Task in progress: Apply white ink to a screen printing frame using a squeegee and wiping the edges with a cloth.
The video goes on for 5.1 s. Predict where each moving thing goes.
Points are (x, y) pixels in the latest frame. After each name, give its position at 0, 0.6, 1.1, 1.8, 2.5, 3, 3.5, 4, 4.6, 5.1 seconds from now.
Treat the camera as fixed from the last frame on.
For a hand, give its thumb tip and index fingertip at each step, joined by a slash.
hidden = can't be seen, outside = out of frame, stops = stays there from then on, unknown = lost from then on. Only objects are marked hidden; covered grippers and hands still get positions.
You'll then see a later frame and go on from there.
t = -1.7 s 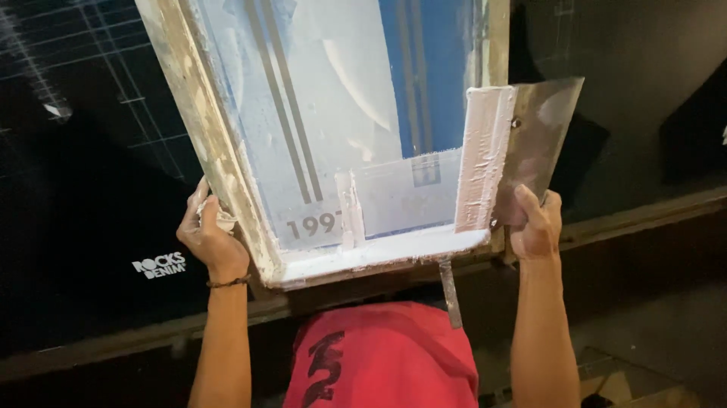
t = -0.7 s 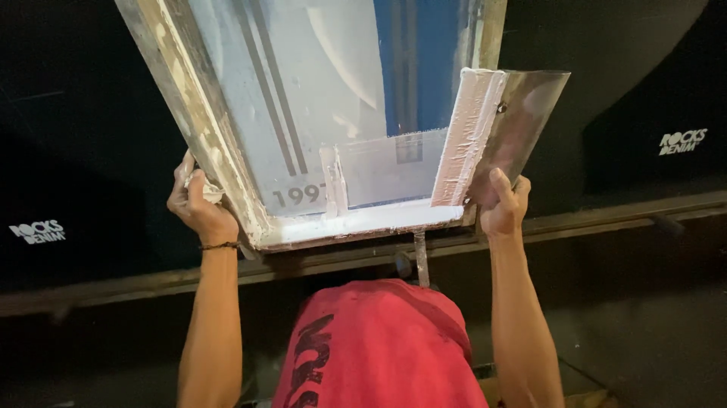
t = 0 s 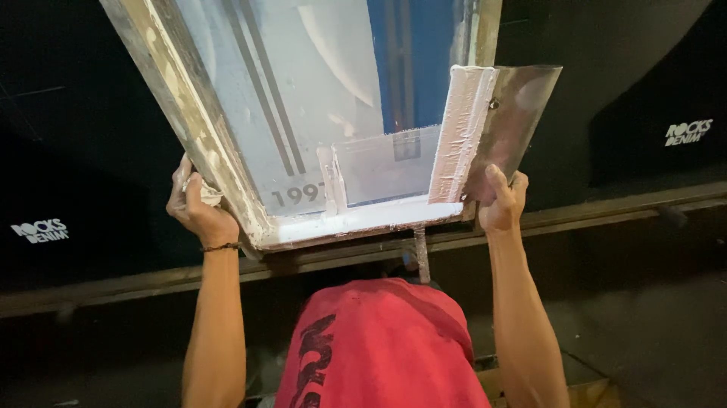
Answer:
metal-handled squeegee: (493, 134) (473, 137) (408, 172) (392, 203) (389, 195) (388, 178) (393, 229) (389, 172) (393, 231) (393, 237)
small white cloth: (207, 194) (206, 192) (242, 208) (338, 210) (328, 195) hidden hidden hidden hidden hidden
left hand: (198, 173)/(187, 149) (192, 170)/(184, 151) (272, 182)/(262, 181) (348, 209)/(344, 196) (343, 196)/(337, 183) (340, 194)/(340, 184) (346, 250)/(352, 236) (338, 188)/(340, 182) (348, 250)/(351, 241) (349, 252)/(353, 243)
right hand: (487, 161)/(494, 193) (480, 161)/(489, 186) (435, 184)/(457, 184) (431, 204)/(442, 188) (414, 203)/(435, 184) (435, 170)/(436, 177) (441, 226)/(434, 228) (430, 160)/(437, 171) (447, 233)/(431, 229) (448, 233)/(433, 235)

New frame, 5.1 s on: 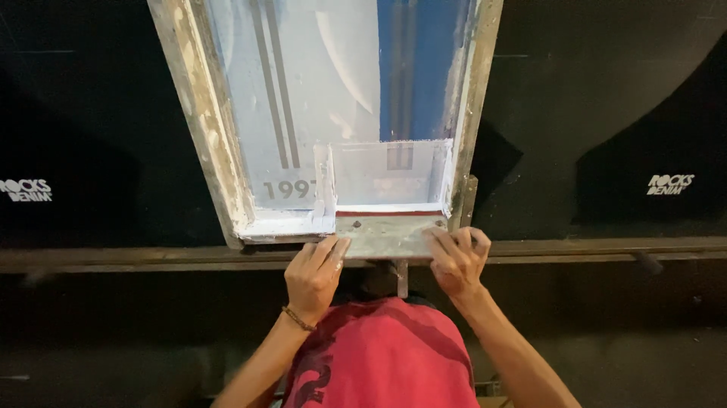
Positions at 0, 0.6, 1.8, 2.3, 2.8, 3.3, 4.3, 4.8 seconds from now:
screen printing frame: (336, 116) (336, 116) (329, 86) (331, 85) (332, 74) (331, 79) (341, 99) (337, 102)
metal-handled squeegee: (390, 236) (386, 244) (496, 160) (501, 152) (490, 156) (490, 155) (499, 148) (507, 144)
left hand: (344, 246)/(350, 237) (340, 254)/(340, 242) (201, 157)/(196, 142) (188, 149)/(180, 136) (193, 152)/(188, 137) (200, 154)/(193, 135) (198, 152)/(189, 132) (200, 155)/(194, 136)
right hand: (444, 238)/(429, 239) (436, 251)/(436, 246) (488, 185)/(487, 192) (493, 172)/(491, 187) (487, 174)/(496, 189) (487, 174)/(497, 191) (492, 174)/(498, 197) (498, 174)/(502, 196)

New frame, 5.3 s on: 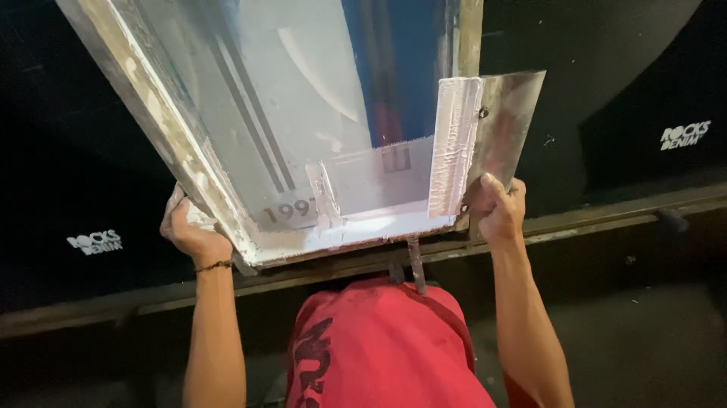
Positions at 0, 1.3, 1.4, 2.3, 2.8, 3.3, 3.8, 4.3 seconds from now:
screen printing frame: (309, 119) (323, 129) (322, 130) (315, 139) stops
metal-handled squeegee: (482, 145) (476, 145) (476, 145) (392, 205) (390, 214) (388, 210) (379, 181) (387, 229)
small white cloth: (199, 215) (208, 215) (207, 215) (315, 231) (338, 227) (335, 221) (322, 208) hidden
left hand: (188, 189)/(183, 172) (197, 189)/(189, 170) (193, 190)/(186, 173) (340, 220)/(326, 199) (347, 226)/(343, 212) (348, 219)/(343, 207) (338, 196)/(333, 181) (338, 252)/(348, 236)
right hand: (485, 177)/(492, 198) (483, 173)/(492, 195) (481, 169)/(491, 196) (417, 207)/(438, 204) (417, 207)/(439, 203) (422, 218)/(440, 196) (416, 172)/(428, 166) (433, 225)/(423, 222)

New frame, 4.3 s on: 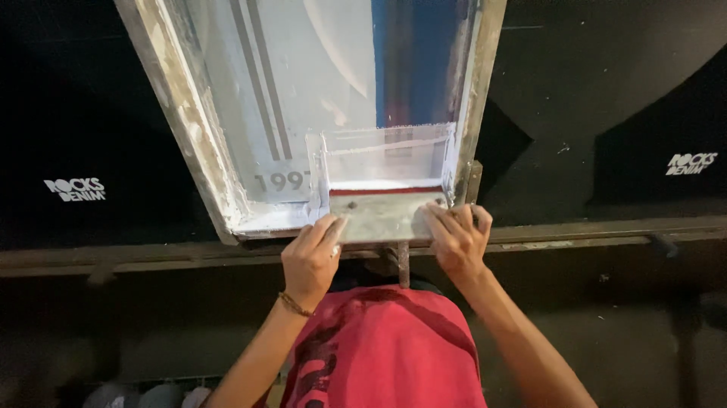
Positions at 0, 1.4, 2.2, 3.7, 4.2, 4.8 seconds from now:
screen printing frame: (325, 111) (325, 111) (325, 111) (325, 111) (311, 75) (300, 87)
metal-handled squeegee: (386, 215) (390, 229) (387, 242) (497, 148) (489, 144) (484, 137)
small white cloth: hidden hidden (328, 270) (148, 183) (186, 165) (182, 171)
left hand: (334, 233)/(346, 218) (339, 243)/(350, 232) (336, 257)/(342, 241) (157, 160)/(150, 164) (189, 154)/(180, 134) (191, 161)/(175, 131)
right hand: (433, 216)/(423, 212) (436, 227)/(427, 225) (427, 245)/(428, 239) (488, 176)/(491, 201) (486, 169)/(477, 187) (487, 158)/(484, 181)

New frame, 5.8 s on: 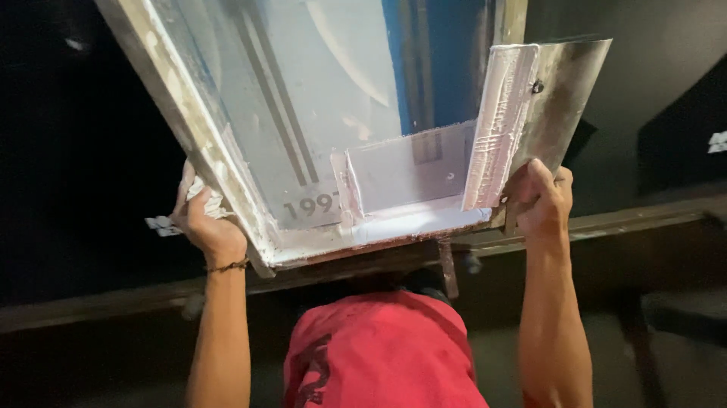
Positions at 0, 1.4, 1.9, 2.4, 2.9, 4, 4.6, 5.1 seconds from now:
metal-handled squeegee: (532, 125) (526, 136) (512, 137) (516, 131) (533, 105) (528, 110) (517, 109) (511, 110)
right hand: (533, 163)/(532, 196) (527, 170)/(520, 208) (522, 170)/(515, 207) (523, 165)/(525, 195) (538, 146)/(532, 175) (528, 152)/(519, 182) (523, 147)/(516, 184) (521, 148)/(510, 177)

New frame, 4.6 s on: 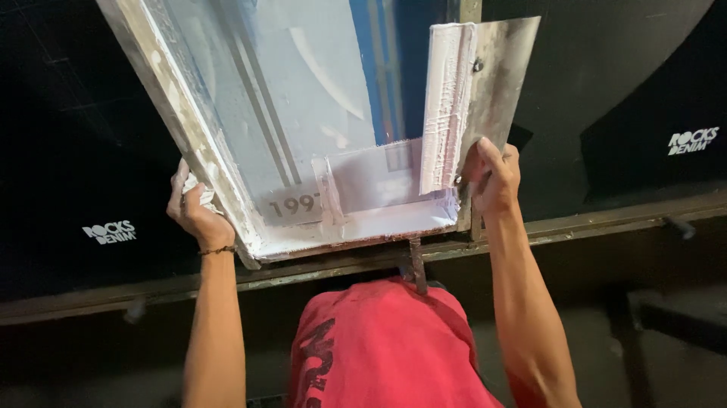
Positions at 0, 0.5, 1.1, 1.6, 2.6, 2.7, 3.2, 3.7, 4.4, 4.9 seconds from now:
metal-handled squeegee: (475, 105) (469, 106) (387, 182) (378, 192) (371, 214) (369, 215) (382, 199) (396, 207) (392, 191) (396, 231)
small white cloth: (201, 193) (198, 193) (281, 200) (321, 198) (314, 224) (313, 224) (316, 210) (345, 249) hidden hidden
left hand: (204, 182)/(188, 159) (199, 180)/(181, 157) (300, 189)/(295, 172) (325, 195)/(325, 185) (323, 222)/(320, 210) (323, 222)/(321, 209) (331, 206)/(329, 193) (346, 236)/(354, 220) (338, 213)/(346, 205) (349, 258)/(357, 245)
right hand: (481, 139)/(478, 175) (479, 141)/(472, 168) (415, 193)/(438, 194) (418, 198)/(429, 186) (407, 215)/(417, 204) (406, 214)/(416, 203) (419, 196)/(436, 186) (435, 200)/(434, 199) (443, 181)/(437, 185) (436, 225)/(430, 224)

